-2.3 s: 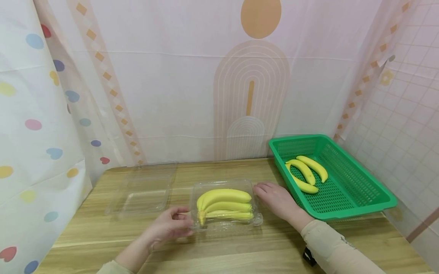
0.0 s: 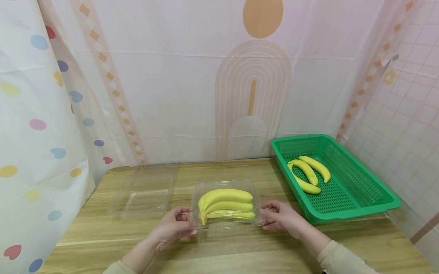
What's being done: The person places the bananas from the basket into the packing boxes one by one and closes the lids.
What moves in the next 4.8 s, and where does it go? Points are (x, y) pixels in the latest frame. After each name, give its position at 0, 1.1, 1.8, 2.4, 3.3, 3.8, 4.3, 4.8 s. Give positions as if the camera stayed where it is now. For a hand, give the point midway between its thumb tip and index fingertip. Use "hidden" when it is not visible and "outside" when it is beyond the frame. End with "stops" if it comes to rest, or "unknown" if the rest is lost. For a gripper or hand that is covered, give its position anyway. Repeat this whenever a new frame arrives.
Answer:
clear plastic box filled with bananas: (226, 205) (227, 205) (227, 205) (227, 204) (225, 193) (225, 185) (225, 179) (225, 174)
left hand: (184, 216) (185, 216) (185, 216) (184, 216) (185, 204) (185, 195) (186, 188) (187, 182)
right hand: (249, 208) (249, 215) (248, 215) (248, 213) (247, 199) (245, 190) (245, 184) (244, 179)

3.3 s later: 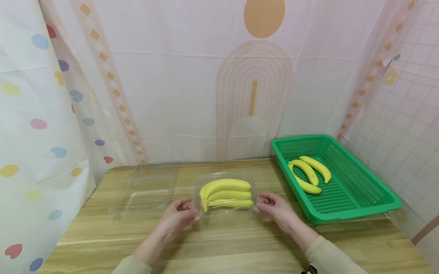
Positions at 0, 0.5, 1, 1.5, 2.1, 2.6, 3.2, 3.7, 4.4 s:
clear plastic box filled with bananas: (226, 193) (225, 185) (225, 179) (225, 174) (225, 168) (224, 167) stops
left hand: (185, 204) (185, 194) (186, 188) (187, 182) (188, 176) (188, 173) stops
right hand: (248, 199) (246, 190) (245, 184) (244, 179) (243, 175) (242, 172) stops

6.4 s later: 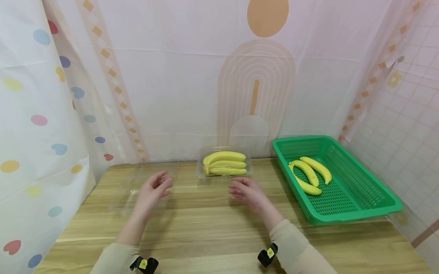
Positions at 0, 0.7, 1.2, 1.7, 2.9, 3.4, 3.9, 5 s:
empty clear plastic clamshell box: (147, 186) (147, 186) (147, 186) (147, 186) (150, 190) (154, 194) (157, 198) (169, 206)
left hand: (160, 174) (128, 175) (109, 179) (99, 186) (114, 195) (112, 202) (115, 205) (128, 214)
right hand: (223, 181) (209, 185) (200, 189) (192, 191) (190, 186) (197, 181) (212, 176) (199, 195)

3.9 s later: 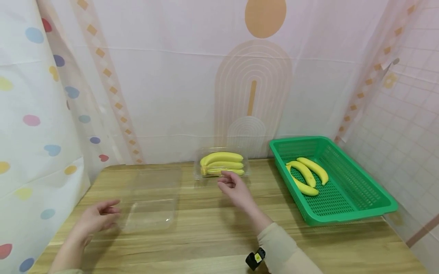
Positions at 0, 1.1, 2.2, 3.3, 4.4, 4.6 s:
empty clear plastic clamshell box: (154, 199) (166, 207) (164, 213) (169, 178) (214, 168) (217, 169)
left hand: (110, 207) (123, 215) (120, 222) (126, 191) (174, 179) (178, 181)
right hand: (209, 177) (196, 197) (179, 210) (193, 184) (233, 174) (236, 176)

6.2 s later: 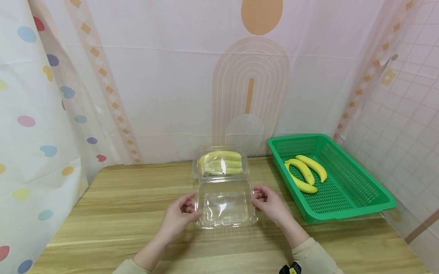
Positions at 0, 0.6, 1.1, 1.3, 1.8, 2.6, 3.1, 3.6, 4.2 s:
empty clear plastic clamshell box: (224, 189) (225, 190) (226, 190) (226, 190) (226, 191) (225, 210) stops
left hand: (190, 203) (190, 207) (190, 208) (190, 208) (189, 207) (177, 199) (173, 194) (168, 195) (170, 203)
right hand: (241, 194) (242, 197) (241, 198) (241, 199) (242, 198) (249, 188) (257, 181) (283, 166) (299, 153)

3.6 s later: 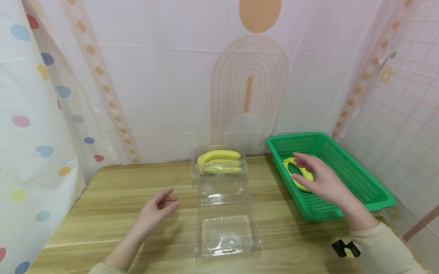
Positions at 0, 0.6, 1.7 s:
left hand: (167, 195) (168, 203) (187, 219)
right hand: (282, 166) (298, 152) (307, 141)

